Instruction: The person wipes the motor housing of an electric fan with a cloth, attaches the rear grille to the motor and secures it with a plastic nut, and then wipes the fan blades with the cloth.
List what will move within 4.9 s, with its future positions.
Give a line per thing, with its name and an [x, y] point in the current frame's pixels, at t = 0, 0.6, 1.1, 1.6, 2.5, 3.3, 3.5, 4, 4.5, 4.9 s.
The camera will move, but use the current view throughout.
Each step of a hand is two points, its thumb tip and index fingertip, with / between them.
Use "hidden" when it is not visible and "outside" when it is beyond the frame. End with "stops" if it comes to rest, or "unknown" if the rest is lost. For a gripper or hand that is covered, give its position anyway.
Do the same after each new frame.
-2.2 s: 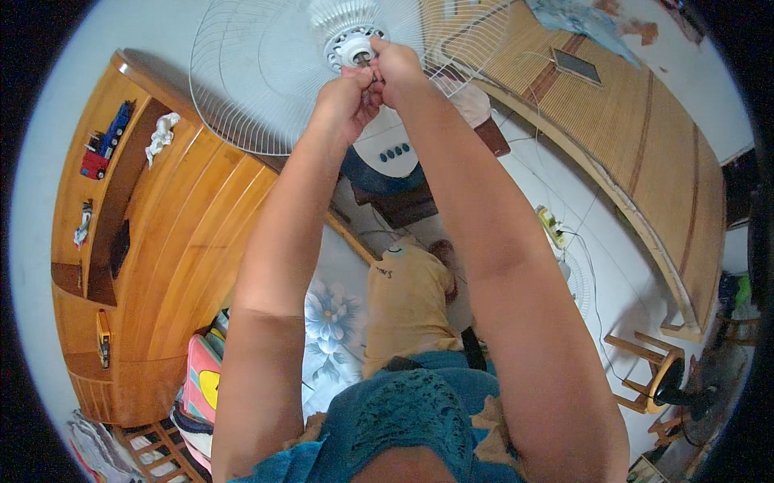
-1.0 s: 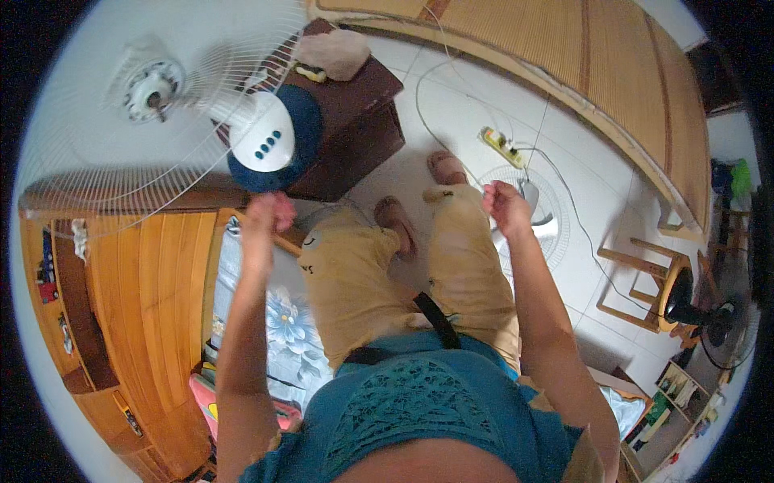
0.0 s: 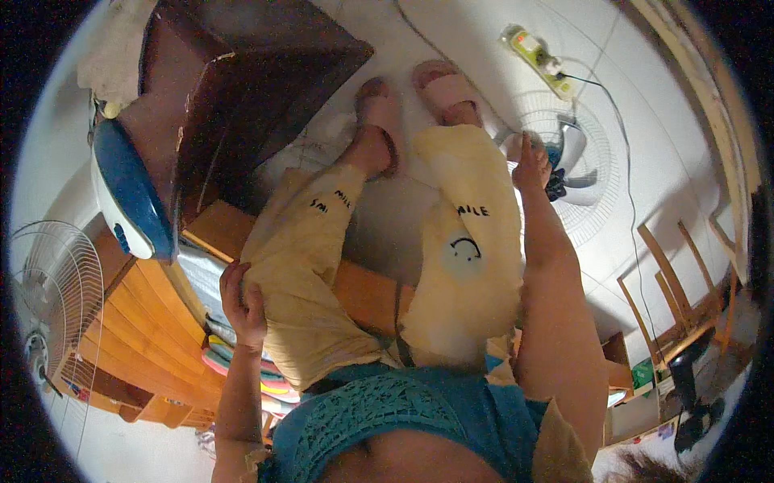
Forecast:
five-blade fan rotor with black hub: [553, 181] [539, 241] [594, 320] outside [190, 472] [118, 435] [128, 436] [153, 448] [155, 458] [145, 441]
left hand: [253, 285]/[246, 265] [264, 282]/[256, 265] [278, 288]/[270, 275] [254, 424]/[217, 379] [181, 408]/[167, 384] [123, 358]/[94, 346] [149, 340]/[129, 326] [162, 397]/[140, 389] [136, 407]/[135, 406] [133, 391]/[111, 369]
right hand: [527, 161]/[529, 139] [545, 180]/[552, 159] [632, 235]/[637, 223] unknown

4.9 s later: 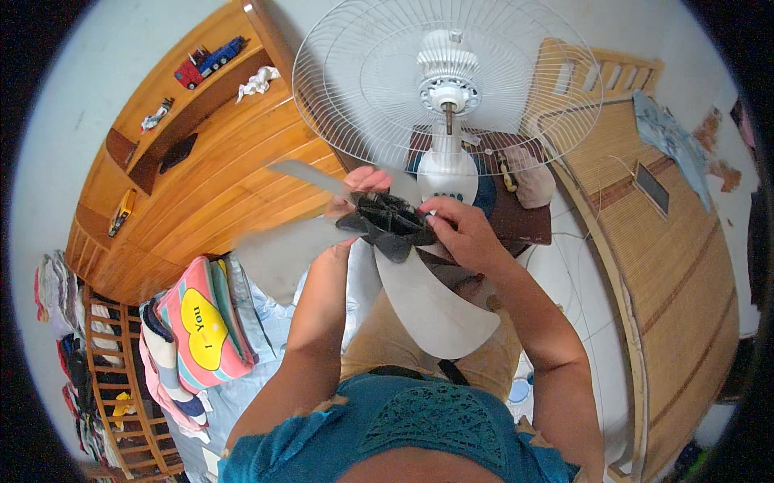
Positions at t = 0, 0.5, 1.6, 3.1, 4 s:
five-blade fan rotor with black hub: [387, 223] [396, 233] [372, 268] [352, 325] [379, 329]
pinkish-brown cloth: [531, 175] [531, 175] [534, 172] [444, 322] [494, 354]
left hand: [346, 199]/[363, 174] [333, 229]/[365, 212] [346, 250]/[368, 237] [318, 317]/[355, 303] [351, 319]/[386, 318]
right hand: [427, 225]/[423, 218] [437, 220]/[432, 217] [523, 193]/[523, 189] [426, 342]/[440, 307] [486, 368]/[508, 339]

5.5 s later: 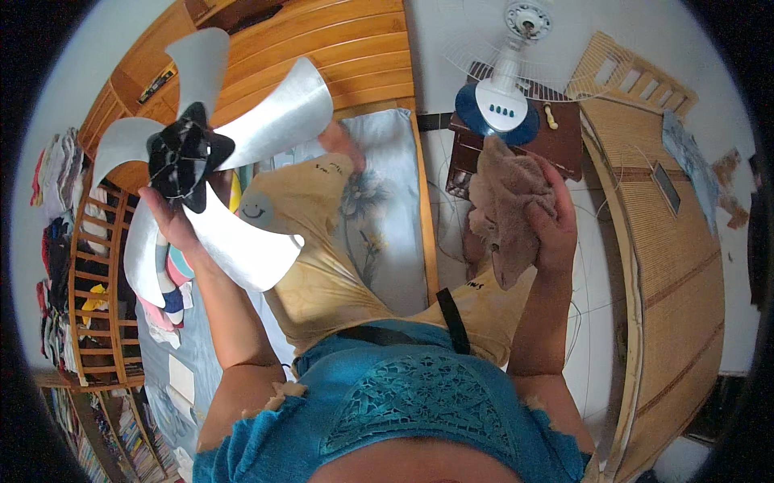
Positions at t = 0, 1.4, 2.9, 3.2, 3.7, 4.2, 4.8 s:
five-blade fan rotor with black hub: [185, 157] [461, 132] [395, 74] [404, 82] [407, 86] [337, 60] [330, 64]
pinkish-brown cloth: [508, 208] [546, 229] [413, 178] [432, 147] [411, 157] [407, 195] [422, 216]
left hand: [139, 202]/[178, 137] [406, 109]/[475, 118] [339, 80]/[409, 55] [335, 92]/[400, 59] [346, 106]/[407, 73] [278, 81]/[335, 41] [304, 92]/[349, 60]
right hand: [532, 205]/[534, 160] [542, 252]/[572, 204] [420, 216]/[409, 174] [434, 193]/[436, 138] [412, 195]/[401, 158] [417, 224]/[401, 191] [435, 228]/[414, 172]

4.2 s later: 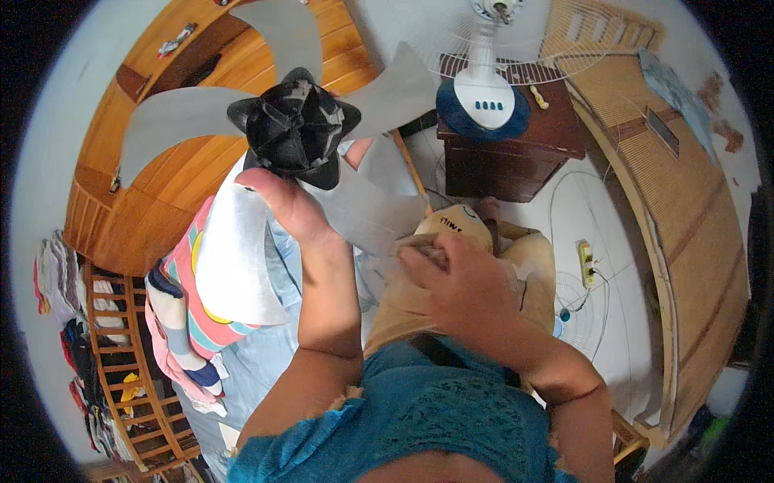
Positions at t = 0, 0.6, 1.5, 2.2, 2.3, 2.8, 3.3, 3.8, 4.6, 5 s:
five-blade fan rotor with black hub: [295, 127] [289, 133] [258, 188] [263, 182] [268, 180] [280, 174] [276, 193] [304, 212] [329, 185] [318, 196]
pinkish-brown cloth: [421, 256] [443, 280] [459, 195] [479, 186] [447, 193] [458, 220] [444, 206] [473, 270] [510, 170] [488, 189]
left hand: [234, 184]/[286, 99] [270, 185]/[311, 117] [387, 223]/[374, 166] [375, 205]/[376, 164] [368, 197]/[386, 166] [353, 185]/[376, 168] [360, 192]/[384, 171] [425, 234]/[408, 161] [341, 223]/[369, 171] [327, 244]/[353, 182]
right hand: [439, 284]/[414, 256] [459, 287]/[423, 231] [462, 221]/[452, 181] [479, 216]/[477, 169] [447, 229]/[439, 185] [461, 243]/[446, 218] [445, 240]/[438, 204] [469, 195]/[452, 191] [502, 197]/[495, 167] [478, 207]/[471, 178]

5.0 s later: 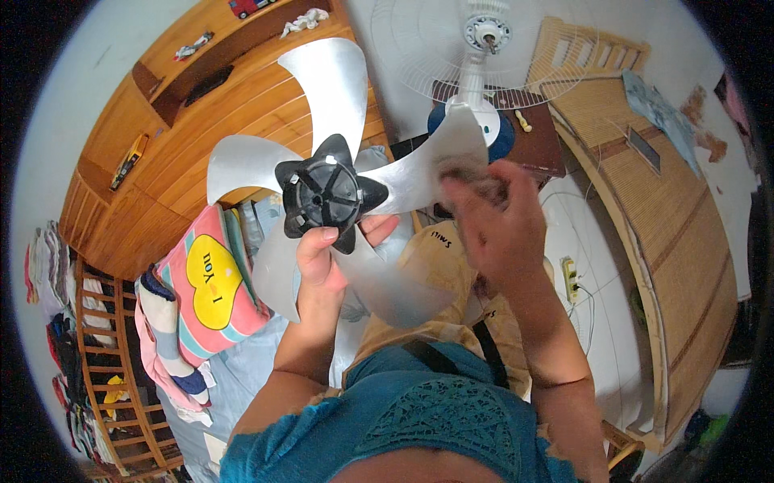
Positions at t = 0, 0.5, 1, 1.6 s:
five-blade fan rotor with black hub: [327, 194] [327, 196] [334, 184] [317, 160]
pinkish-brown cloth: [472, 191] [466, 178] [459, 206] [398, 256]
left hand: [332, 236]/[357, 184] [337, 235]/[358, 183] [345, 213]/[366, 179] [300, 194]/[334, 143]
right hand: [464, 207]/[457, 181] [468, 199]/[458, 171] [459, 223]/[444, 194] [397, 302]/[378, 271]

